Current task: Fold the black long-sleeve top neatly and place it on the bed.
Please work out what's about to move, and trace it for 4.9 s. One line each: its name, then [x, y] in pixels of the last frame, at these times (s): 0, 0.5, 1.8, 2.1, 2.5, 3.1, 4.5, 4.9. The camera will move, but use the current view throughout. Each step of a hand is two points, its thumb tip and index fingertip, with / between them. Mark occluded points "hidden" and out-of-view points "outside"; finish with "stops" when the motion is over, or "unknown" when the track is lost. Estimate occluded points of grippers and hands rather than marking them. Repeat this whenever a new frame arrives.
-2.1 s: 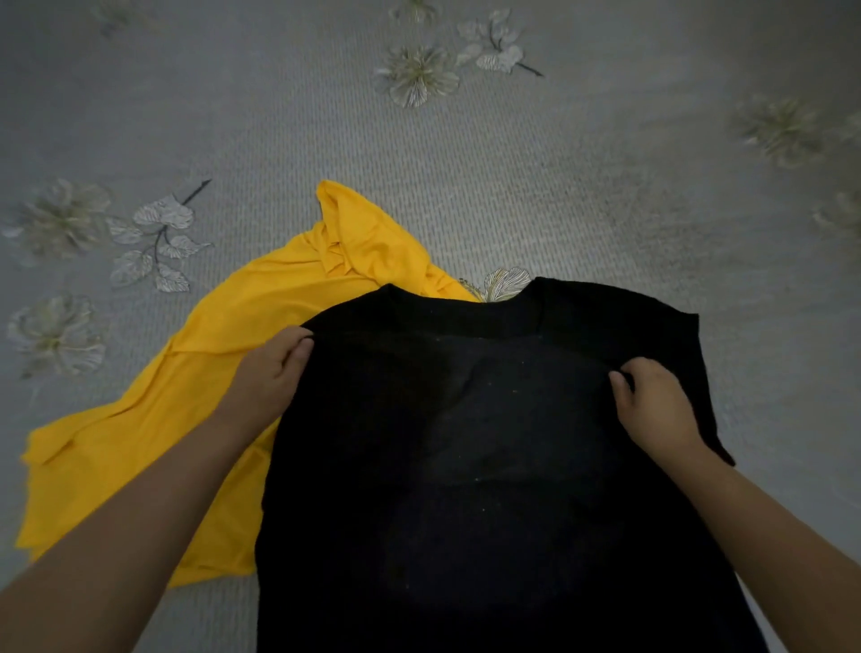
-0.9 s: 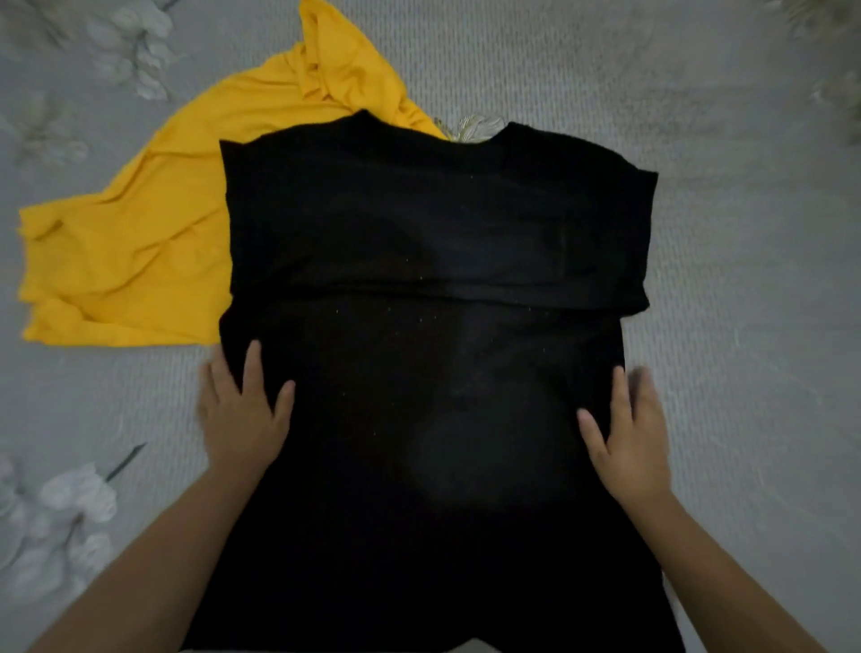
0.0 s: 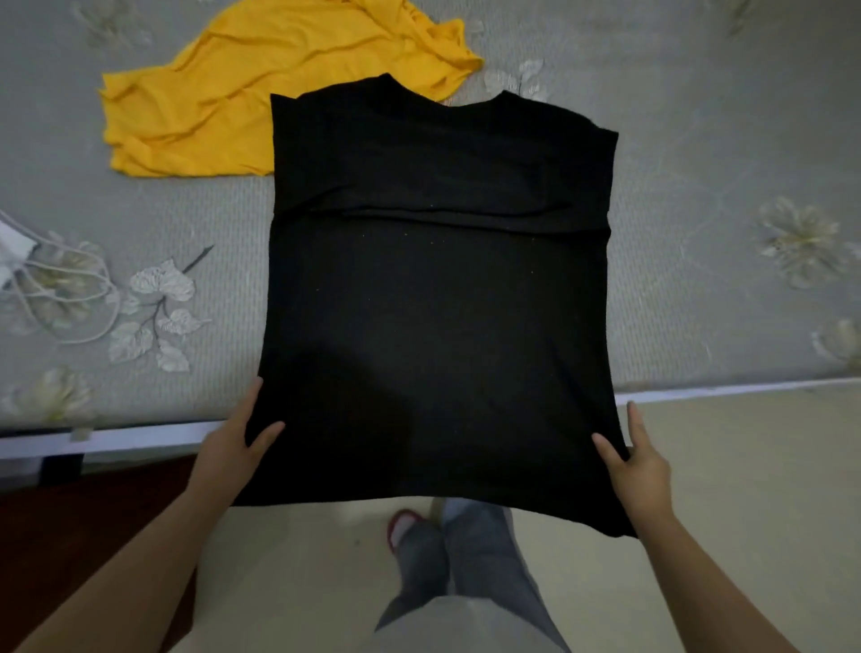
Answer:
black top: [439, 303] [441, 253] [446, 172] [448, 175] [443, 167] [492, 175] [456, 165] [412, 164]
left hand: [278, 427]/[257, 376] [266, 260]/[240, 213] [317, 98]/[287, 67] [297, 98]/[271, 69] [323, 199]/[289, 168] [426, 184]/[411, 146] [473, 87]/[471, 90] [329, 97]/[334, 104]
right hand: [593, 435]/[628, 399] [625, 282]/[664, 247] [578, 101]/[579, 102] [592, 113]/[617, 103] [561, 219]/[617, 209] [628, 191]/[689, 186] [481, 167]/[511, 165] [327, 245]/[361, 226]

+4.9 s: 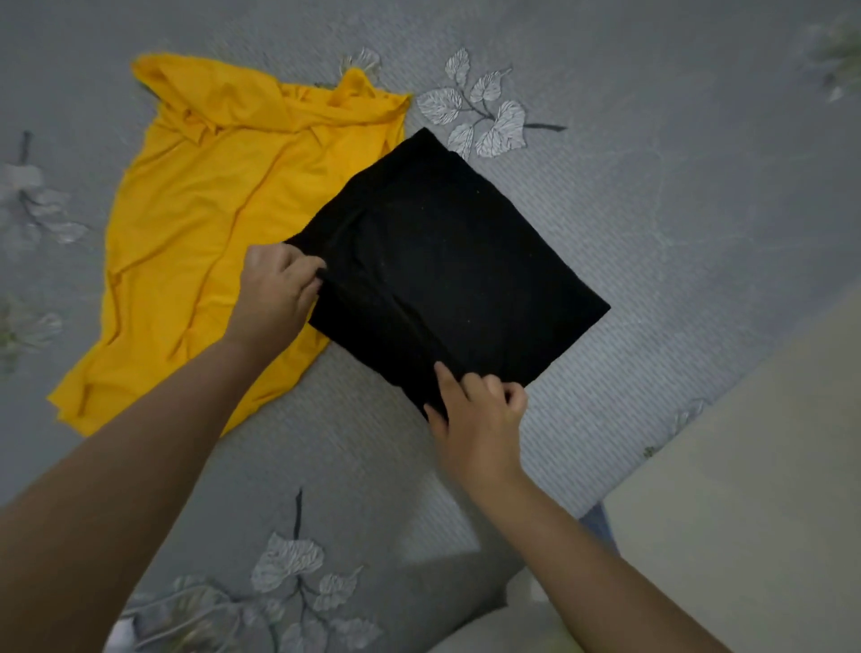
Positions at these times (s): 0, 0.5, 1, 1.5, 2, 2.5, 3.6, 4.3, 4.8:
black top: [444, 276] [433, 292] [500, 305] [574, 326] outside hidden hidden hidden hidden
left hand: [311, 272]/[315, 269] [355, 253]/[316, 198] [426, 295]/[368, 228] [499, 309]/[447, 239] outside unknown
right hand: [420, 421]/[438, 376] [475, 363]/[548, 323] [575, 331]/[616, 277] [606, 336]/[661, 273] outside unknown

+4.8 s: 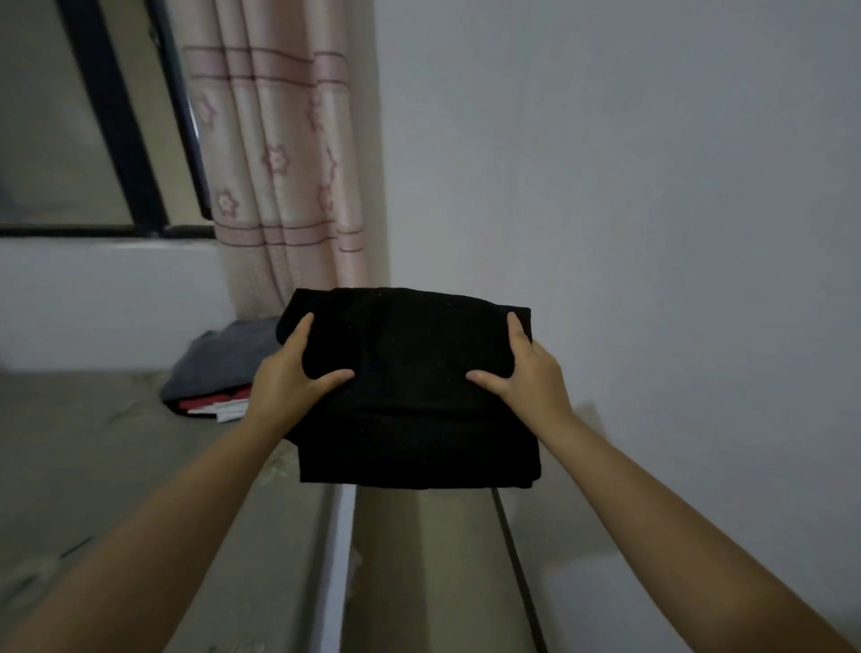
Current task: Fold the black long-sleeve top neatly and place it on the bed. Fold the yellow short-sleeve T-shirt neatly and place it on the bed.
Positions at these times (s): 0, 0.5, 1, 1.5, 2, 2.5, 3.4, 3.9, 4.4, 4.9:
black top: [413, 388] [349, 341] [283, 314] [248, 309] [253, 309] hidden hidden hidden hidden hidden
left hand: [350, 373]/[306, 311] [297, 353]/[258, 323] [240, 335]/[219, 315] [225, 338]/[210, 335] [157, 361]/[133, 362] outside unknown
right hand: [464, 370]/[511, 307] [368, 332]/[383, 296] [302, 318]/[314, 295] [270, 334]/[277, 325] [199, 344]/[188, 333] [96, 525]/[10, 526] unknown

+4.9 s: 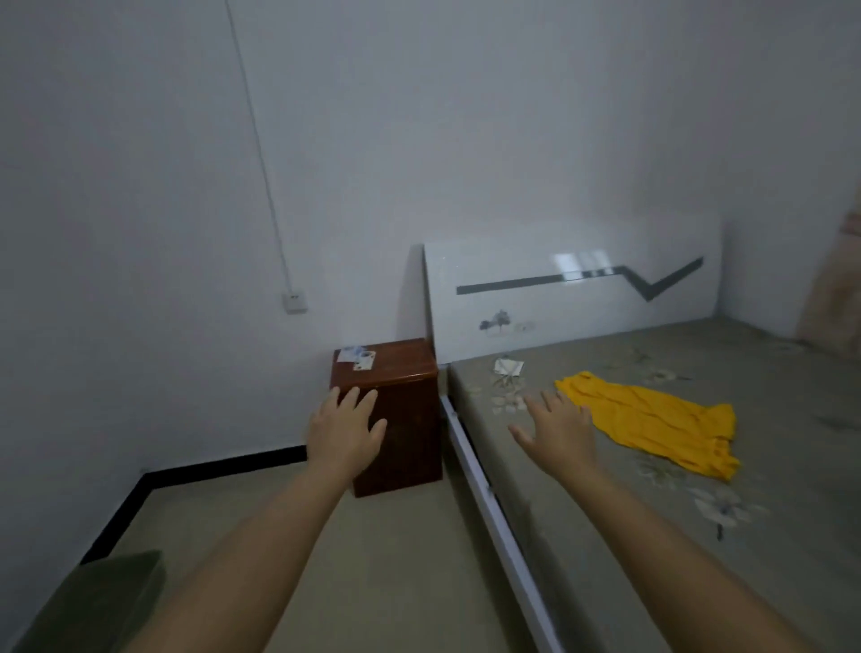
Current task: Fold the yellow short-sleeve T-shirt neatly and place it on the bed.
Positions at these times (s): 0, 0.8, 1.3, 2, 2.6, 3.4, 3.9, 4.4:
yellow T-shirt: [655, 421] [655, 421] [655, 421] [627, 415] [614, 417] [608, 429] [606, 437] [625, 360]
left hand: [385, 415]/[372, 384] [578, 329]/[578, 315] [617, 380]/[615, 392] [593, 405]/[586, 408] [604, 457]/[595, 457] [588, 402]/[585, 394] [598, 405]/[595, 410] [613, 309]/[610, 309]
right hand: [512, 424]/[525, 395] [677, 373]/[700, 369] [674, 441]/[693, 448] [638, 460]/[649, 468] [640, 456]/[645, 451] [666, 436]/[688, 441] [674, 445]/[669, 446] [692, 336]/[718, 343]

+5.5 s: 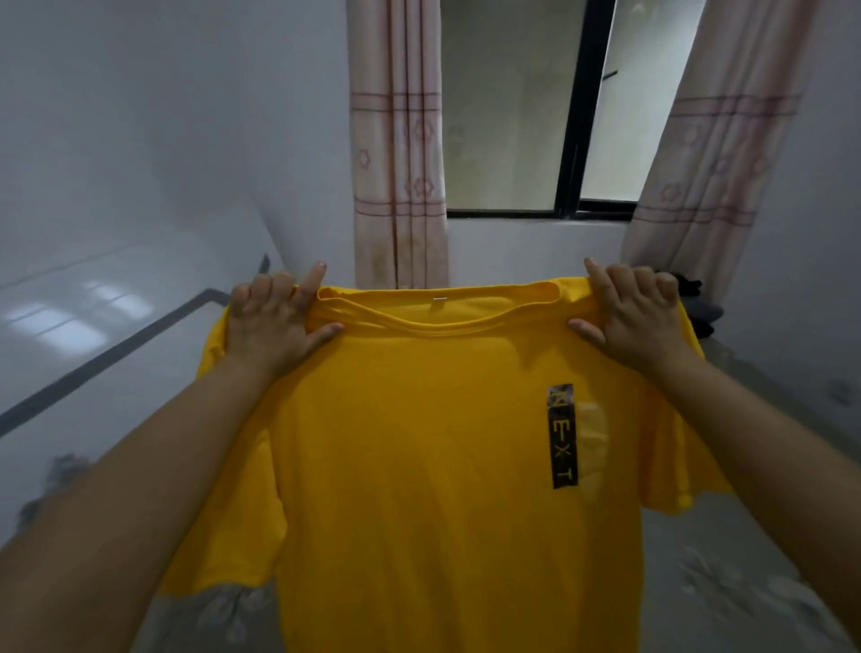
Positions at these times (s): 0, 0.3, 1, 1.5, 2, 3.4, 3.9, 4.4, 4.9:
yellow T-shirt: [451, 478] [452, 478] [445, 485] [428, 525] [446, 528] [425, 475] [439, 505] [447, 523] [444, 560]
left hand: [349, 324]/[315, 258] [391, 365]/[356, 350] [407, 426]/[390, 424] [435, 446]/[423, 445] [464, 459]/[446, 457] [342, 441]/[330, 428] [406, 494]/[401, 485] [366, 599]/[338, 576] outside/[311, 644]
right hand: [560, 309]/[594, 266] [519, 378]/[542, 358] [483, 432]/[501, 439] [531, 451]/[554, 446] [556, 443]/[562, 450] [416, 459]/[427, 465] [491, 493]/[511, 504] [522, 604]/[529, 570] outside

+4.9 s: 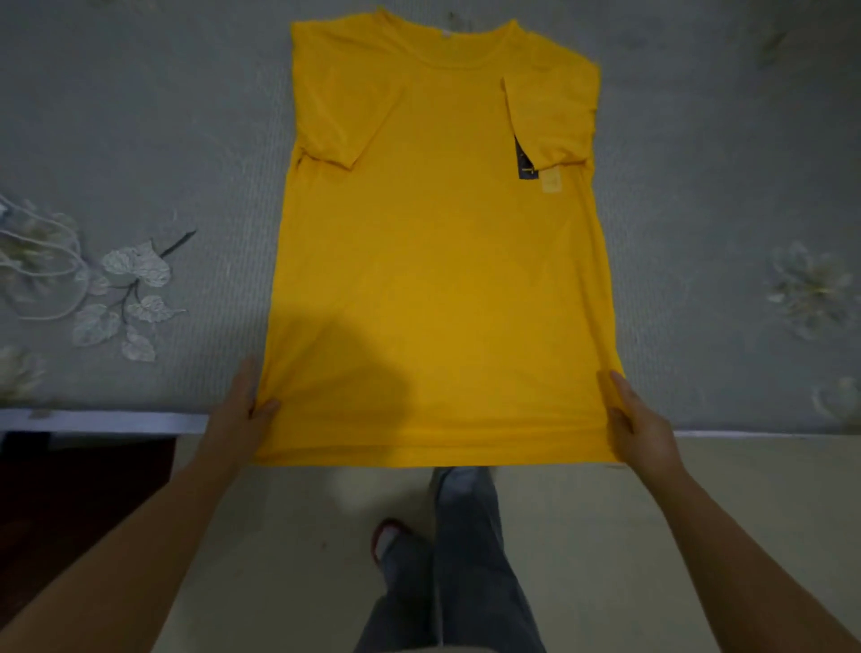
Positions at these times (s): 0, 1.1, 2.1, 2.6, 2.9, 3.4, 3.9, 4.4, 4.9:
yellow T-shirt: [444, 256] [461, 165] [453, 124] [451, 155] [447, 156] [547, 226] [629, 277] [597, 251] [533, 252]
left hand: [276, 398]/[251, 356] [307, 123]/[277, 89] [332, 168]/[297, 145] [318, 210]/[277, 188] [373, 193]/[348, 158] [651, 201]/[669, 186] [749, 232]/[766, 219] [631, 189]/[620, 179] [470, 208]/[471, 200]
right hand: [612, 414]/[619, 370] [599, 160]/[629, 142] [584, 187]/[620, 194] [636, 230]/[661, 252] [575, 210]/[616, 215] [691, 268]/[703, 300] [748, 304]/[771, 319] [626, 286]/[648, 295] [432, 326]/[466, 319]

